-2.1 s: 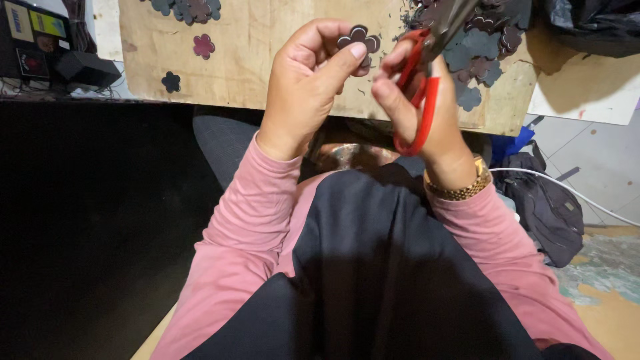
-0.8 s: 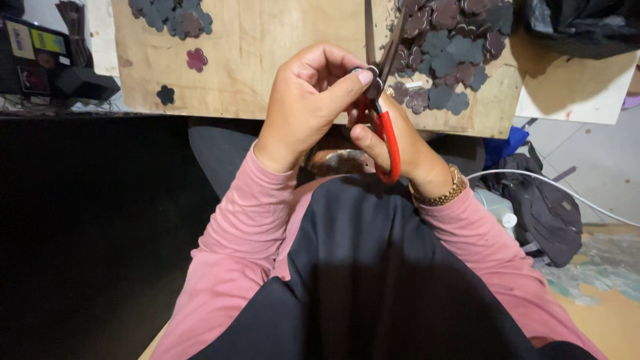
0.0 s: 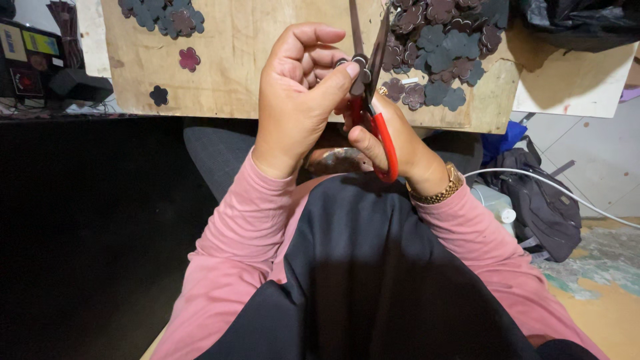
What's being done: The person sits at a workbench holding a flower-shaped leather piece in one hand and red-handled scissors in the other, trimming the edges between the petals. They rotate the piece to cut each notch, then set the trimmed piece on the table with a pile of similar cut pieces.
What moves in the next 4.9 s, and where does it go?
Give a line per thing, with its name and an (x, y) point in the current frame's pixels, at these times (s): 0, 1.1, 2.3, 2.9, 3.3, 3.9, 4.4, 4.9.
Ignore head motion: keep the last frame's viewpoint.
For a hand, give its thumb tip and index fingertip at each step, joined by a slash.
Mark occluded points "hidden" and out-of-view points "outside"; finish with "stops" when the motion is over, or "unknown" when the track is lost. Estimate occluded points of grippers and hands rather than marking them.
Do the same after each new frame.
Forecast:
red-handled scissors: (368, 100) (357, 97) (354, 99) (354, 94) stops
brown leather flower piece: (355, 75) (347, 69) (330, 64) (323, 45) (318, 43) stops
left hand: (351, 67)/(337, 35) (340, 62)/(315, 35) (333, 66)/(323, 41) (323, 46)/(323, 53) (317, 44)/(315, 51) (312, 44)/(309, 51) (314, 42)/(305, 39) (318, 46)/(308, 43)
right hand: (353, 136)/(340, 103) (356, 125)/(335, 120) (355, 121)/(344, 127) (355, 118)/(340, 121) (352, 114)/(342, 123) (355, 118)/(348, 129) (353, 122)/(340, 127) (349, 120)/(339, 123)

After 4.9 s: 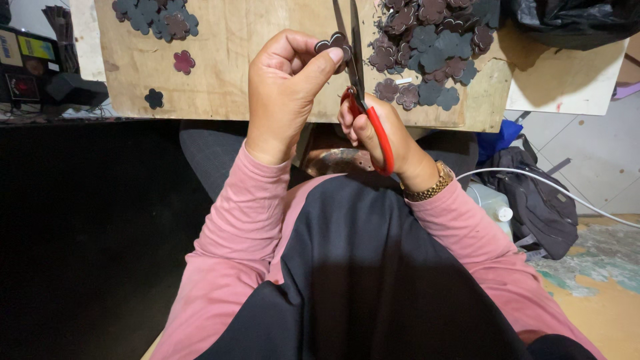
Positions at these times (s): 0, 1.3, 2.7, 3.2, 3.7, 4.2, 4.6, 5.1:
brown leather flower piece: (333, 52) (336, 52) (322, 44) (324, 44) (335, 58) (335, 64) (331, 64) (339, 66)
left hand: (335, 55)/(325, 51) (338, 57)/(329, 47) (323, 52)/(296, 19) (324, 52)/(302, 24) (329, 59)/(328, 45) (336, 62)/(334, 57) stops
right hand: (359, 123)/(348, 125) (364, 120)/(353, 128) (357, 125)/(350, 132) (360, 133)/(349, 130) (356, 129)/(330, 98) (349, 127)/(329, 101) stops

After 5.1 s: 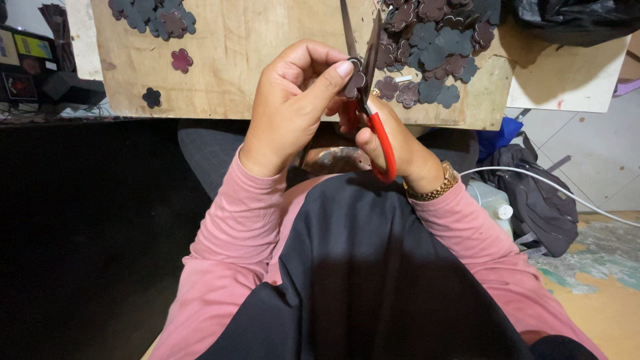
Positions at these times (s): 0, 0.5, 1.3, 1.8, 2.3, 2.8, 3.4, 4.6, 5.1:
brown leather flower piece: (353, 77) (358, 75) (361, 73) (357, 74) (351, 77) (342, 70) (340, 69) (329, 55) (337, 60)
left hand: (343, 68)/(346, 67) (349, 67)/(349, 68) (353, 62)/(355, 63) (350, 63)/(352, 61) (347, 66)/(349, 63) (346, 69)/(343, 54) (345, 71)/(339, 53) (331, 58)/(309, 25) (339, 65)/(312, 31)
right hand: (362, 140)/(337, 106) (368, 136)/(340, 101) (368, 126)/(347, 119) (373, 132)/(345, 113) (372, 133)/(351, 122) (371, 130)/(358, 129) (371, 131)/(360, 133) (363, 130)/(353, 135) (365, 138)/(344, 130)

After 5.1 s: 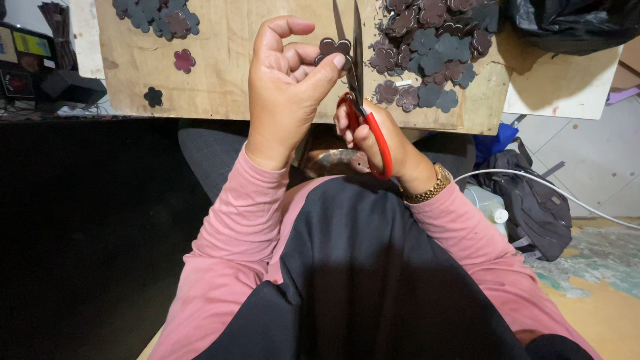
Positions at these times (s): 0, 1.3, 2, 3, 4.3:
red-handled scissors: (360, 104) (366, 107) (367, 105) (370, 114) (369, 118)
brown leather flower piece: (334, 55) (340, 56) (343, 57) (342, 67) (339, 70)
left hand: (336, 60)/(309, 25) (341, 63)/(312, 22) (345, 63)/(315, 26) (344, 72)/(315, 24) (342, 76)/(309, 18)
right hand: (362, 134)/(341, 128) (371, 135)/(354, 132) (373, 136)/(350, 128) (378, 141)/(361, 138) (374, 145)/(361, 140)

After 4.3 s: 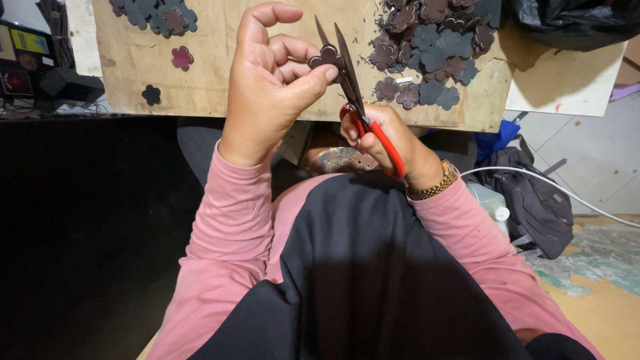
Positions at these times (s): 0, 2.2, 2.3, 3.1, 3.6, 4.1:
red-handled scissors: (361, 114) (450, 68) (467, 67) (508, 93) (510, 86) (463, 31)
brown leather flower piece: (326, 64) hidden hidden (200, 14) stops
brown leather flower piece with grey back: hidden hidden hidden (388, 36) (348, 34) (372, 69)
right hand: (365, 141)/(355, 137) (414, 77)/(418, 79) (437, 76)/(434, 79) (501, 93)/(472, 89) (497, 77)/(475, 81) (396, 67)/(413, 63)

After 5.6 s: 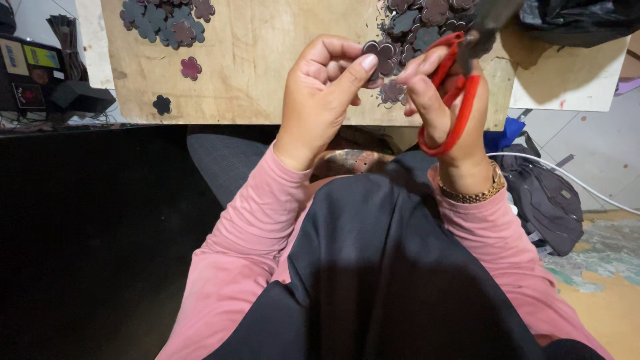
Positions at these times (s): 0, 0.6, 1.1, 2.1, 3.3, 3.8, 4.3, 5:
red-handled scissors: (472, 50) (393, 103) (386, 113) (385, 112) (381, 105) (373, 112) stops
brown leather flower piece with grey back: (378, 59) (365, 59) (370, 64) (372, 63) (373, 58) (352, 54) (355, 69) (355, 68)
left hand: (367, 64)/(362, 55) (357, 68)/(354, 35) (358, 76)/(331, 24) (360, 73)/(326, 28) (363, 74)/(366, 74) (346, 66)/(349, 72) (347, 81)/(347, 85) (348, 79)/(348, 82)
right hand: (413, 83)/(424, 69) (379, 153)/(367, 98) (372, 162)/(357, 110) (394, 148)/(363, 130) (389, 140)/(357, 126) (381, 148)/(350, 126) (381, 153)/(352, 135) (387, 149)/(357, 144)

